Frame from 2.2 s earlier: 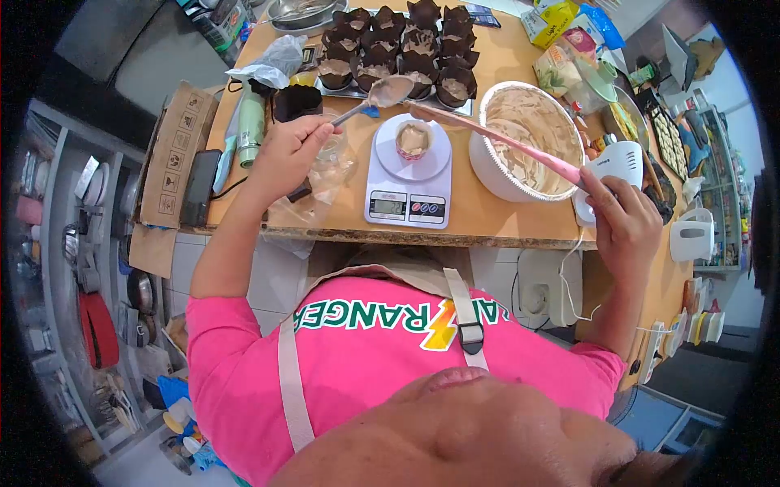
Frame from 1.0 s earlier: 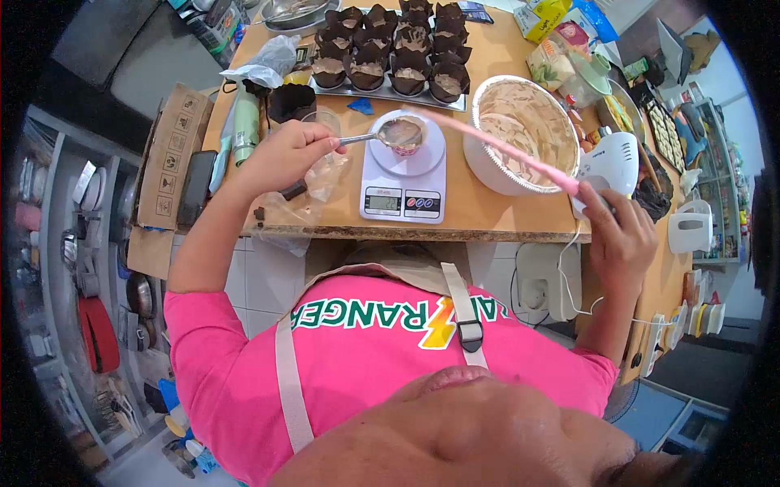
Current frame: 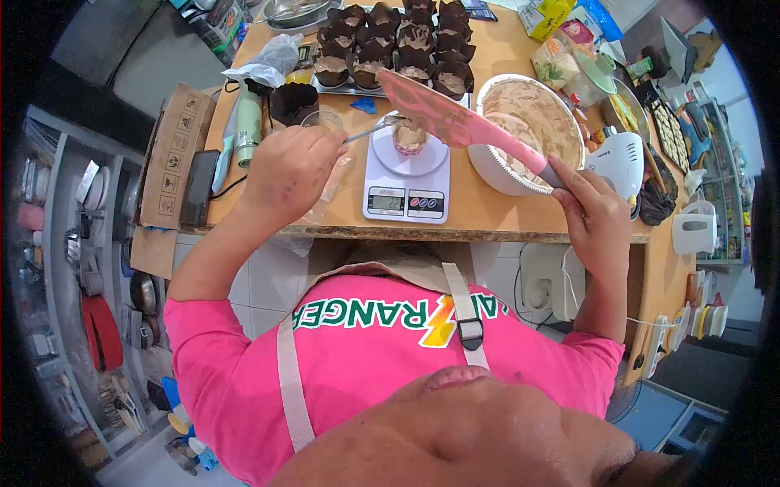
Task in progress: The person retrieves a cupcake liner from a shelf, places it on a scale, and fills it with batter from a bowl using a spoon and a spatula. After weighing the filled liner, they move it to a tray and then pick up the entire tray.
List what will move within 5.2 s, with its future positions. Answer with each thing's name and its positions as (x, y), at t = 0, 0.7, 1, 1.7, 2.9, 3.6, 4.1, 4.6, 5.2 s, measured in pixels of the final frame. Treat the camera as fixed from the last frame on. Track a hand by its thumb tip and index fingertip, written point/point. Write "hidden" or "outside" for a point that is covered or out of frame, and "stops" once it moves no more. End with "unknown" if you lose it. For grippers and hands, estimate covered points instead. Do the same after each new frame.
metal spoon: (374, 128) (362, 119) (342, 115) (337, 116) (346, 102) (455, 82) (463, 81) (468, 81) (477, 85)
pink spatula with gray handle: (500, 138) (498, 131) (493, 129) (495, 127) (573, 121) (584, 140) (578, 148) (567, 152) (559, 153)
left hand: (340, 150)/(341, 136) (326, 143)/(328, 128) (305, 141)/(306, 124) (301, 141)/(300, 127) (307, 133)/(308, 122) (460, 122)/(458, 145) (464, 117)/(463, 139) (469, 112)/(464, 141) (477, 118)/(468, 144)
right hand: (561, 189)/(554, 154) (556, 179)/(549, 145) (551, 176)/(545, 142) (552, 175)/(552, 130) (611, 185)/(614, 151) (620, 163)/(611, 145) (619, 169)/(612, 158) (613, 175)/(601, 157) (604, 165)/(591, 154)

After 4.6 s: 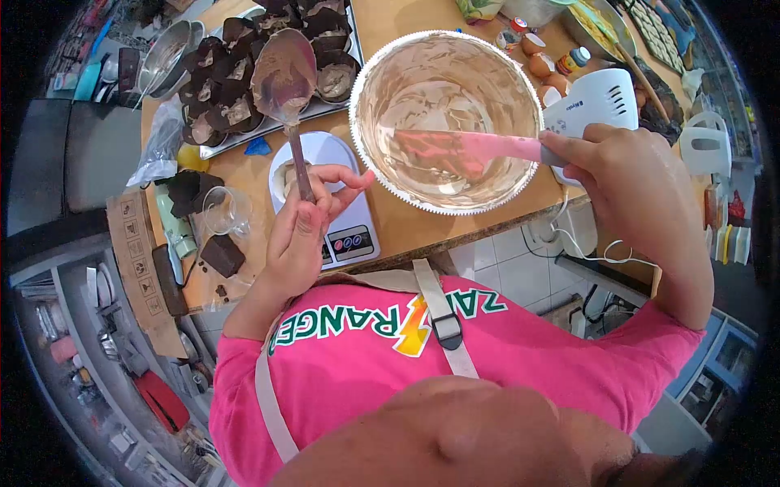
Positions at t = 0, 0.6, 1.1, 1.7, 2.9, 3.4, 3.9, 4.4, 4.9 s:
metal spoon: (292, 129) (305, 130) (343, 130) (312, 121) (312, 133) (311, 133) (313, 132) (317, 131) (327, 132)
pink spatula with gray handle: (502, 146) (492, 145) (527, 116) (515, 118) (504, 198) (507, 212) (509, 224) (509, 168) (503, 209)
white mixing bowl of batter: (446, 123) (445, 123) (445, 120) (440, 131) (447, 148) stops
left hand: (296, 197)/(326, 210) (307, 203)/(331, 214) (393, 205)/(356, 194) (374, 193)/(338, 180) (376, 207)/(336, 195) (378, 210)/(336, 196) (378, 210)/(338, 198) (379, 214)/(339, 197) (387, 218)/(349, 203)
right hand: (585, 170)/(563, 141) (570, 148)/(548, 131) (610, 111)/(580, 85) (592, 101)/(561, 79) (559, 194)/(571, 216) (559, 214)/(570, 241) (561, 226)/(565, 260) (556, 190)/(572, 182) (545, 222)/(565, 244)

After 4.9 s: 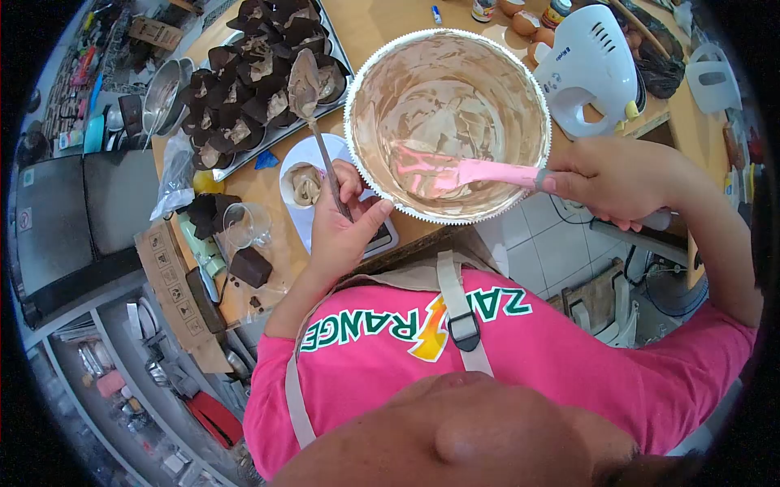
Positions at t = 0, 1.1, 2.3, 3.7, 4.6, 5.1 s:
metal spoon: (316, 131) (322, 129) (317, 131) (296, 82) (298, 84) (292, 86)
pink spatula with gray handle: (506, 173) (512, 196) (509, 174) (511, 88) (504, 89) (511, 89)
left hand: (391, 203)/(350, 194) (392, 204)/(352, 192) (392, 204)/(350, 195) (354, 135)/(324, 143) stops
right hand: (552, 178)/(580, 199) (558, 206)/(576, 227) (556, 183)/(569, 213) (610, 107)/(569, 84) (587, 106)/(559, 86) (585, 89)/(569, 67)

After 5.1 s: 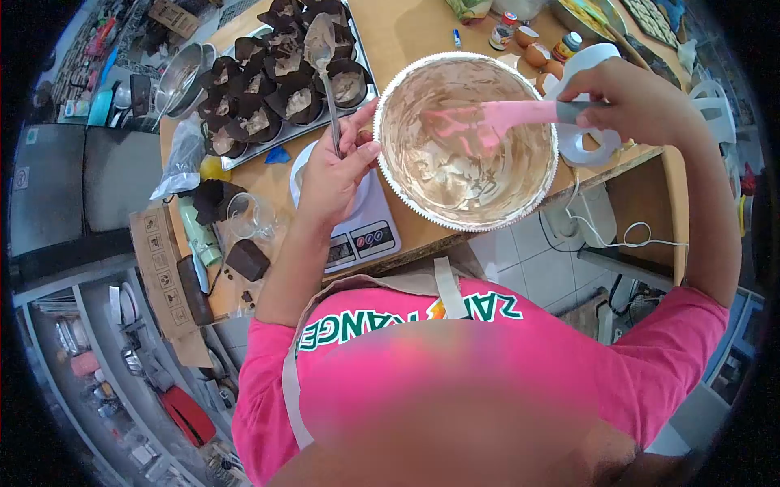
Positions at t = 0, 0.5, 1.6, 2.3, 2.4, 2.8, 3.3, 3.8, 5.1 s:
metal spoon: (327, 83) (329, 83) (291, 132) (339, 246) (338, 245) (325, 241) (306, 242) (303, 228) (272, 238)
pink spatula with gray handle: (524, 112) (519, 110) (547, 150) (438, 193) (437, 191) (438, 193) (434, 209) (446, 225) (392, 230)
left hand: (377, 141)/(346, 143) (375, 140)/(347, 145) (285, 200)/(310, 214) (319, 287)/(309, 288) (319, 286)/(309, 287) (307, 281)/(300, 285) (291, 282)/(290, 283) (288, 270)/(289, 270) (264, 270)/(254, 276)
right hand: (588, 116)/(576, 97) (582, 115)/(571, 96) (602, 242)/(599, 186) (503, 275)/(501, 223) (502, 274)/(502, 221) (502, 273)/(501, 220) (504, 289)/(503, 236) (510, 302)/(513, 249) (508, 268)/(477, 265)

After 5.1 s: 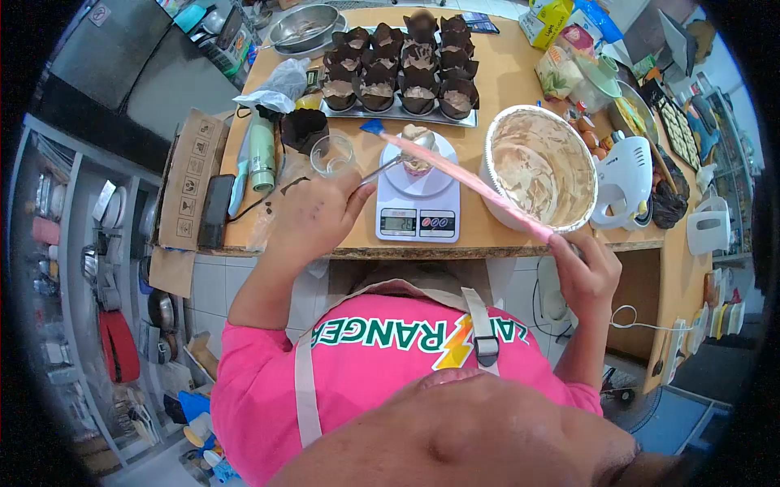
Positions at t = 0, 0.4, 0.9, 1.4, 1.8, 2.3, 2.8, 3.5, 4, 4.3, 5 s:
metal spoon: (394, 163) (392, 170) (379, 163) (376, 140) (373, 131) (366, 114) (379, 112) (389, 100) (362, 150) (376, 139) (382, 142)
pink spatula with gray handle: (494, 196) (487, 195) (500, 184) (522, 164) (527, 165) (537, 150) (539, 144) (515, 170) (522, 152) (540, 148) (532, 146)
left hand: (370, 185)/(348, 192) (361, 191)/(342, 197) (343, 180)/(333, 176) (347, 155)/(326, 152) (334, 147)/(318, 158) (332, 122)/(311, 114) (347, 121)/(330, 111) (362, 110)/(347, 102) (324, 156)/(311, 152) (324, 150)/(345, 133) (339, 150)/(354, 136)
right hand: (565, 249)/(553, 232) (558, 249)/(541, 228) (557, 245)/(557, 217) (571, 234)/(572, 193) (571, 239)/(572, 199) (618, 212)/(606, 178) (631, 204)/(602, 161) (614, 203)/(574, 167) (607, 178)/(567, 147) (618, 174)/(587, 138) (614, 176)/(585, 136)

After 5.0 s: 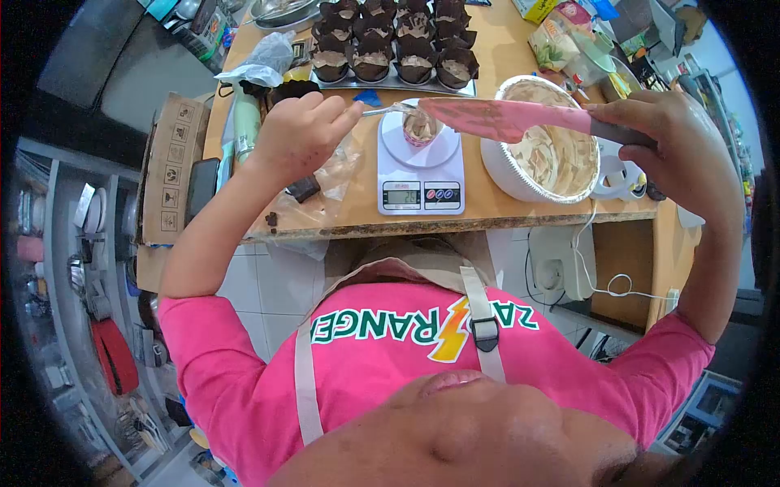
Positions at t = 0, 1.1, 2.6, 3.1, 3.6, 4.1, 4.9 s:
metal spoon: (389, 110) (382, 53) (473, 79) (472, 75) stops
pink spatula with gray handle: (555, 116) (645, 137) (604, 133) (607, 134) (597, 134) (601, 135) (609, 137)
left hand: (341, 119)/(358, 104) (354, 75)/(355, 77) (505, 146)/(486, 115) stops
right hand: (634, 149)/(608, 109) (689, 190)/(682, 152) (650, 171)/(642, 147) (646, 173)/(640, 150) (634, 166)/(628, 145) (642, 168)/(634, 149) (647, 162)/(644, 142)

